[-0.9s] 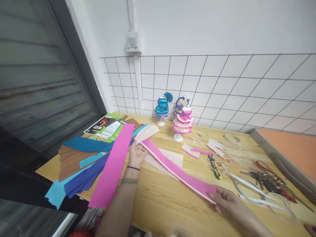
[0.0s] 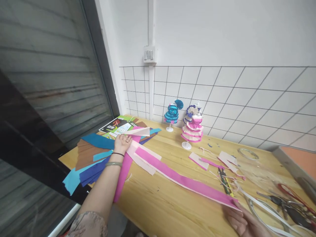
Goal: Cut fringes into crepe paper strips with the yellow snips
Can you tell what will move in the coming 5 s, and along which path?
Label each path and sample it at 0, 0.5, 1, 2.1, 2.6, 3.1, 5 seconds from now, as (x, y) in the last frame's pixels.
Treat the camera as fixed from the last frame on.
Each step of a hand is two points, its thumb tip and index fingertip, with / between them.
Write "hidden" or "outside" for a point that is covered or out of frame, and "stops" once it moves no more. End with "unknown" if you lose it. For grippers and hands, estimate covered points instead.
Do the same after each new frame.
pale pink crepe paper strip: (135, 149) (127, 147) (127, 146) (124, 145) (128, 138) (127, 149) (109, 158)
left hand: (120, 134)/(124, 133) (114, 139)/(116, 136) (118, 140)/(117, 137) (124, 127)/(128, 123) (126, 131)/(132, 128) (123, 147)/(128, 144) (118, 127)/(116, 126)

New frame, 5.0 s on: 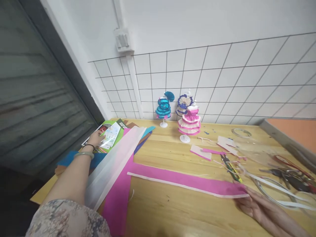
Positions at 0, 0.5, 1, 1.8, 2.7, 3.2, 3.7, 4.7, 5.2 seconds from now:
magenta crepe strip with pale pink edge: hidden hidden (186, 181) (184, 181) (187, 182) (186, 183) (191, 183) (191, 178) (188, 175)
green printed booklet: (111, 135) (89, 125) (110, 140) (114, 152) (112, 148) stops
left hand: (106, 136)/(103, 136) (79, 124)/(73, 124) (103, 127)/(100, 125) (135, 154)/(136, 147) (153, 172)/(147, 170) (151, 173)/(147, 172) (150, 163)/(150, 163) (157, 152)/(152, 145) (168, 159)/(160, 149)

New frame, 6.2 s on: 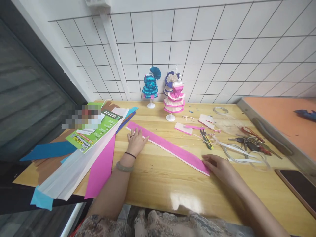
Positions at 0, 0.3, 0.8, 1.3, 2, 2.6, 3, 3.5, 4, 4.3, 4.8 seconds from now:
yellow and black snips: (206, 139) (206, 139) (206, 139) (206, 139) (206, 139) (206, 139) (206, 137) (217, 136) (214, 135) (214, 129) (216, 137)
left hand: (148, 136)/(141, 130) (148, 137)/(142, 130) (150, 138)/(144, 130) (151, 139)/(147, 131) (152, 139)/(146, 130) (152, 139)/(146, 130) (156, 142)/(154, 133) stops
right hand: (205, 162)/(202, 159) (203, 161)/(202, 158) (199, 162)/(198, 162) (201, 172)/(202, 176) (200, 174)/(201, 177) (202, 167)/(204, 171) (209, 149)/(207, 149) (226, 129)/(227, 127) (216, 123)/(217, 120) (221, 122)/(222, 122) (226, 130)/(227, 133)

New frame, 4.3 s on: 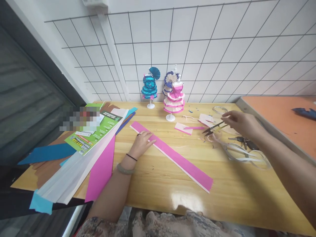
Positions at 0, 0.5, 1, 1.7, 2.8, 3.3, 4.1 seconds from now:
magenta crepe strip with pale pink edge: (168, 151) (168, 151) (168, 151) (168, 151) (161, 146) (169, 151) (169, 151)
yellow and black snips: (214, 128) (216, 136) (210, 136) (212, 132) (212, 138) stops
left hand: (155, 141)/(155, 134) (155, 141)/(155, 134) (153, 140)/(154, 134) (152, 140)/(153, 134) (153, 141)/(150, 133) (155, 140)/(150, 132) (156, 136)/(148, 126)
right hand: (221, 121)/(222, 121) (227, 129)/(228, 132) (218, 132)/(219, 134) (221, 132)/(221, 132) (185, 181)/(176, 164) (185, 181)/(176, 165) (186, 184)/(177, 166)

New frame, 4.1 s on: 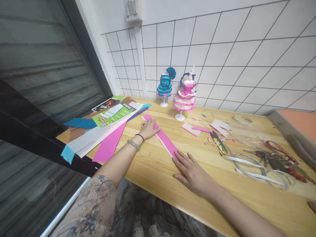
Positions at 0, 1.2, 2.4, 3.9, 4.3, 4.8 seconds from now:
magenta crepe strip with pale pink edge: (168, 144) (170, 148) (171, 135) (175, 143) (175, 142) (174, 140)
left hand: (160, 129)/(156, 120) (156, 130)/(163, 126) (163, 130)/(170, 127) (165, 124)/(166, 123) (163, 125)/(166, 125) (162, 125)/(164, 125)
right hand: (176, 176)/(171, 158) (185, 157)/(186, 144) (187, 151)/(188, 142) (183, 157)/(182, 157) (183, 157)/(183, 156) (184, 158)/(185, 155)

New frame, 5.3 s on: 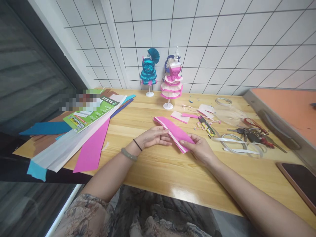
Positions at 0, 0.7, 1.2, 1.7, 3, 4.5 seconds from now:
magenta crepe strip with pale pink edge: (174, 132) (171, 133) (172, 132) (173, 134) (167, 136) (169, 133)
left hand: (170, 132)/(173, 132) (170, 135)/(172, 133) (170, 134)/(172, 132) (172, 136)/(174, 134) (151, 116)/(151, 117) (154, 117)/(157, 116)
right hand: (181, 142)/(181, 139) (180, 142)/(181, 143) (179, 143)/(181, 141) (175, 147)/(178, 132) (175, 155)/(172, 144) (174, 152)/(173, 143)

